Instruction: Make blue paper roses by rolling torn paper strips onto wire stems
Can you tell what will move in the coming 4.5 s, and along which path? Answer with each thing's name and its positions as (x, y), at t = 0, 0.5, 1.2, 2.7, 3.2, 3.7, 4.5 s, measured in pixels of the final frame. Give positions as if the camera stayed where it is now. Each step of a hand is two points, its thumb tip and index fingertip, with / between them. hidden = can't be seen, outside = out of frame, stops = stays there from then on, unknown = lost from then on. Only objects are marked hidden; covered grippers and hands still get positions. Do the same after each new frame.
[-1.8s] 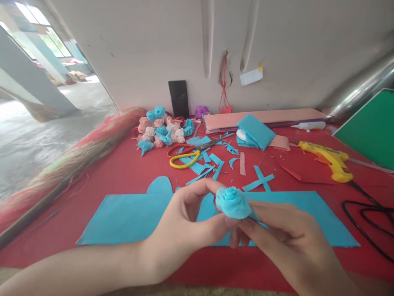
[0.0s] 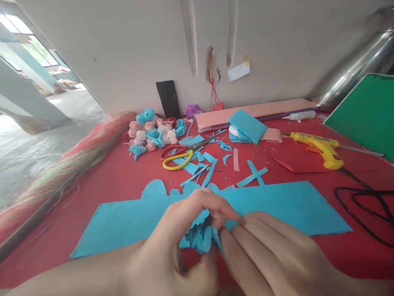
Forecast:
blue paper rose on wire stem: (203, 236) (202, 239) (205, 228) (216, 195) (217, 207) (223, 210) (223, 211)
left hand: (199, 259)/(237, 231) (208, 260)/(254, 250) (202, 243)/(240, 229) (201, 200)/(207, 198) unknown
right hand: (235, 236)/(221, 239) (238, 237)/(218, 236) (239, 236)/(221, 233) (218, 203)/(218, 241) (206, 220)/(228, 285) (217, 216)/(232, 275) (214, 219)/(224, 268)

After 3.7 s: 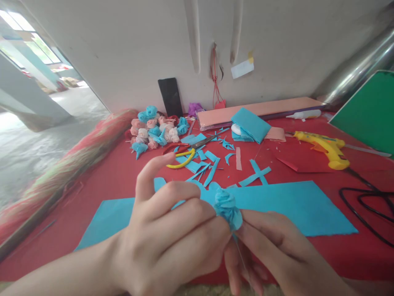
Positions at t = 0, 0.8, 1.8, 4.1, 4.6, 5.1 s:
blue paper rose on wire stem: (228, 208) (229, 210) (233, 215) (232, 215) (228, 225) (229, 228)
left hand: (216, 224)/(221, 231) (217, 217)/(220, 217) (200, 213)/(216, 230) (228, 214)/(210, 218) (199, 216)/(203, 237) (204, 217)/(210, 216)
right hand: (222, 214)/(238, 274) (219, 217)/(229, 267) (221, 216)/(241, 271) (220, 219)/(220, 267) unknown

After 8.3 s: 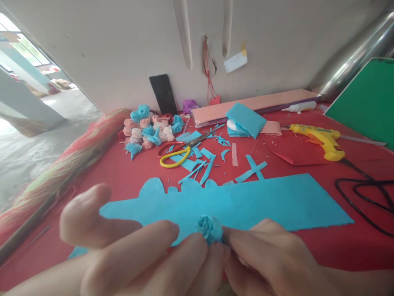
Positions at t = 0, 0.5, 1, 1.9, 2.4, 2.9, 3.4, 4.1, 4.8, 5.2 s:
blue paper rose on wire stem: (209, 229) (208, 228) (214, 240) (207, 254) (210, 249) (216, 235) (209, 220) (211, 212) (209, 215) (206, 221)
right hand: (221, 247)/(221, 277) (218, 239)/(212, 254) (219, 234)/(209, 245) (203, 229)/(219, 252) (205, 226)/(220, 249) (205, 226)/(214, 244) (208, 221)/(209, 238) (227, 218)/(209, 215) (211, 211)/(215, 223) (206, 212)/(207, 224)

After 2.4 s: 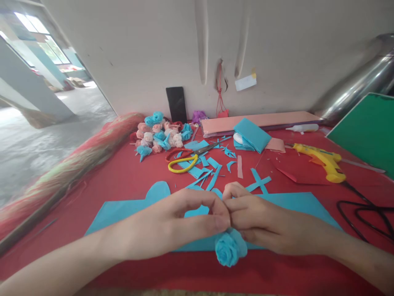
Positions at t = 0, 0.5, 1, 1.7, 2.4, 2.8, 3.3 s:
blue paper rose on wire stem: (230, 247) (235, 236) (232, 221) (234, 215) (230, 217) (227, 222) (215, 194)
left hand: (233, 224)/(222, 235) (238, 247)/(233, 229) (237, 218)/(232, 216) (234, 209)/(232, 207) (231, 237)/(235, 218) (228, 242)/(227, 222) (190, 123)/(189, 120)
right hand: (223, 228)/(235, 251) (225, 227)/(229, 246) (228, 223)/(228, 238) (248, 220)/(227, 218) (234, 213)/(231, 227) (230, 214)/(224, 227) (229, 190)/(216, 200)

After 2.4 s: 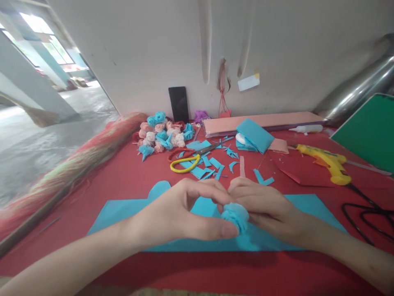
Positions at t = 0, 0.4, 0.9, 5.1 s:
blue paper rose on wire stem: (236, 219) (232, 224) (219, 195) hidden
left hand: (237, 239)/(241, 219) (234, 244)/(233, 224) (193, 122)/(192, 120) (188, 110)/(185, 106)
right hand: (240, 214)/(236, 228) (236, 215)/(229, 228) (233, 191)/(220, 200) unknown

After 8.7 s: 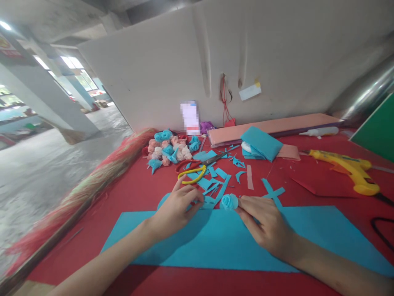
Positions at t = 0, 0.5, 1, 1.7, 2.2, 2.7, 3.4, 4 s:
blue paper rose on wire stem: (230, 203) (218, 223) (222, 201) (227, 191) (247, 204) (258, 201) (249, 189) (255, 193)
blue paper petal: (206, 203) (203, 199) (206, 205) (208, 206) (217, 197) (208, 175) (210, 189) (222, 232)
left hand: (199, 201)/(201, 206) (195, 192)/(195, 195) (196, 205)/(202, 207) (200, 199)/(200, 199) (224, 211)/(223, 180) (200, 177)/(214, 192) (205, 184)/(216, 176) (207, 218)/(243, 202)
right hand: (239, 206)/(233, 213) (226, 221)/(222, 227) (229, 204)/(226, 214) (226, 195)/(221, 205) (242, 213)/(228, 228) (258, 214)/(246, 249) (251, 203)/(247, 230) (262, 203)/(265, 249)

